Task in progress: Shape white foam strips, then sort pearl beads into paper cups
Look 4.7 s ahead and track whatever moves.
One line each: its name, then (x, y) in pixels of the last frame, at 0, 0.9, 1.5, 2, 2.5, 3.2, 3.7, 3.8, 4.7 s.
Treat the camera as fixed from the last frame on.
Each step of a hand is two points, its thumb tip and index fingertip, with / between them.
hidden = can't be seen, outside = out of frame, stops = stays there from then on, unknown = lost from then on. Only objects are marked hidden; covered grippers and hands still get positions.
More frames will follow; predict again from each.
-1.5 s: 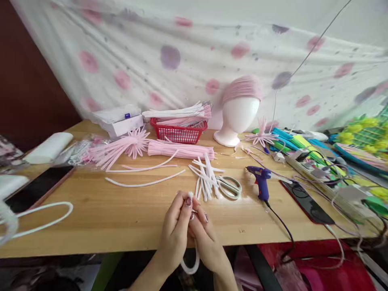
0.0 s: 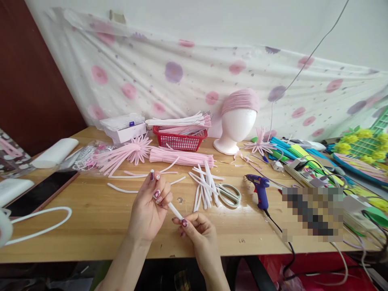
white fuzzy strip: (170, 205) (170, 205) (172, 206) (172, 205) (172, 205) (165, 205) (210, 179) (212, 182) hidden
white fuzzy strip: (135, 192) (135, 192) (135, 192) (135, 192) (135, 192) (135, 192) (135, 192) (151, 189) (193, 227)
left hand: (160, 175)/(157, 180) (162, 174)/(161, 180) (163, 176)/(161, 181) (155, 178)/(157, 181) (156, 178)/(159, 181) (146, 176)/(148, 176) (146, 179)/(146, 178) (150, 188)/(154, 182) (159, 215)/(156, 218)
right hand: (182, 219)/(181, 224) (179, 227)/(176, 216) (182, 224)/(181, 251) (187, 221)/(179, 247) (184, 221)/(184, 245) (184, 228)/(188, 258) (213, 188)/(215, 213) (217, 188)/(219, 216) (228, 202)/(219, 200)

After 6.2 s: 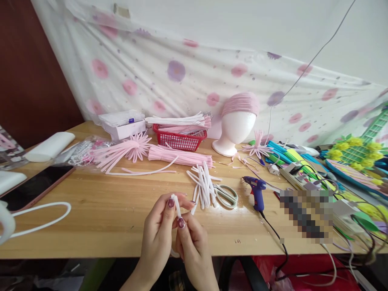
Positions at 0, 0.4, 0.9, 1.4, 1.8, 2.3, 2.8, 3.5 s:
white fuzzy strip: (178, 218) (178, 218) (176, 221) (192, 228) (191, 222) (192, 226) (198, 233) (194, 249)
left hand: (173, 199)/(182, 199) (174, 200)/(182, 200) (175, 199)/(177, 214) (190, 211)/(190, 222) (192, 213)/(190, 224) (193, 212)/(194, 219) (198, 218)/(194, 230) (199, 221)/(191, 232)
right hand: (179, 221)/(174, 238) (178, 222)/(176, 241) (175, 223)/(169, 234) (196, 228)/(191, 209) (198, 219)/(197, 223) (211, 209)/(204, 217) (197, 224)/(197, 227) (205, 224)/(199, 229)

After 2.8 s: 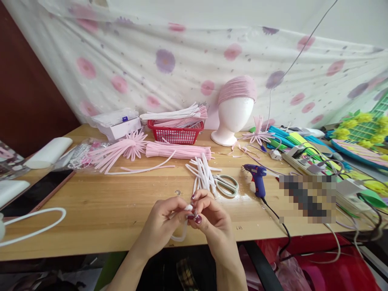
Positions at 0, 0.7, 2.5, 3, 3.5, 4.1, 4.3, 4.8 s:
white fuzzy strip: (185, 225) (180, 241) (156, 176) (172, 163) (177, 122) (178, 115) stops
left hand: (194, 210)/(192, 221) (194, 212)/(189, 223) (173, 161)/(177, 162) (180, 142)/(183, 146) (182, 93)/(189, 102) (181, 91)/(191, 96) (181, 93)/(192, 97) (181, 91)/(192, 99)

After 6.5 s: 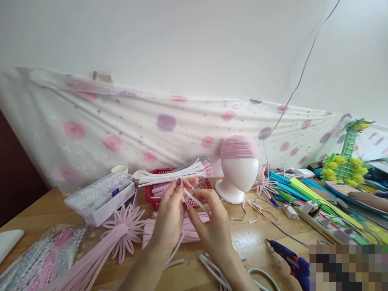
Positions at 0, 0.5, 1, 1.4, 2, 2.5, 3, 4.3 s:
white fuzzy strip: (193, 200) (193, 218) (189, 212) (183, 203) (170, 200) (171, 200) (173, 200) (177, 207)
left hand: (188, 180)/(188, 186) (194, 184)/(195, 190) (179, 179)/(182, 184) (166, 172)/(168, 177) (153, 166)/(155, 177) (153, 166)/(162, 173) (151, 167)/(161, 173) (173, 171)/(184, 178)
right hand: (191, 204)/(192, 198) (202, 199)/(196, 200) (270, 183)/(276, 175) (200, 199)/(195, 220) (188, 206)/(186, 217) (186, 213)/(188, 218) (187, 212)/(191, 219) (185, 208)/(182, 210)

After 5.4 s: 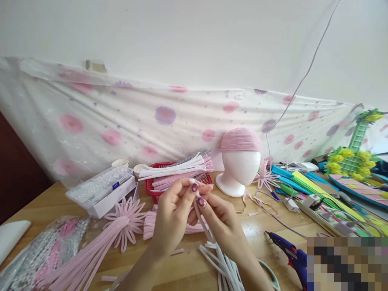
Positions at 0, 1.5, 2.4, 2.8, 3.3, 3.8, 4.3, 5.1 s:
white fuzzy strip: (201, 213) (171, 193) (171, 187) (169, 185) (169, 188) (185, 199) (187, 274) outside
left hand: (199, 183)/(200, 185) (146, 164)/(147, 168) (149, 166)/(151, 164) (150, 164)/(151, 162) (151, 163)/(147, 155) (170, 171)/(168, 164) (170, 221)/(166, 209) outside/(102, 288)
right hand: (197, 199)/(195, 218) (193, 192)/(196, 217) (195, 201)/(198, 206) (192, 204)/(196, 208) (189, 212)/(192, 211) (202, 227)/(204, 229) outside outside

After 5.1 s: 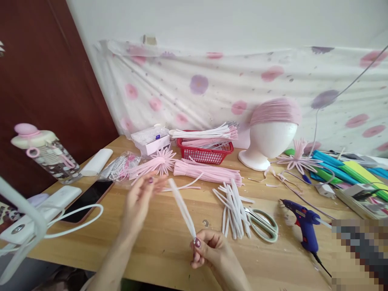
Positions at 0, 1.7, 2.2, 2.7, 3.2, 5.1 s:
white fuzzy strip: (184, 210) (179, 204) (177, 205) (177, 205) (182, 205) (205, 224)
smartphone in a pink case: (88, 200) (88, 206) (87, 206) (83, 202) (96, 193) (114, 192)
left hand: (153, 178)/(155, 174) (98, 217)/(71, 217) (95, 219)/(71, 219) (92, 211)/(68, 206) (104, 191)/(90, 180) (207, 217)/(210, 227)
right hand: (192, 240)/(194, 251) (185, 228)/(186, 239) (182, 229)/(183, 243) (183, 228)/(184, 241) (188, 229)/(189, 247) unknown

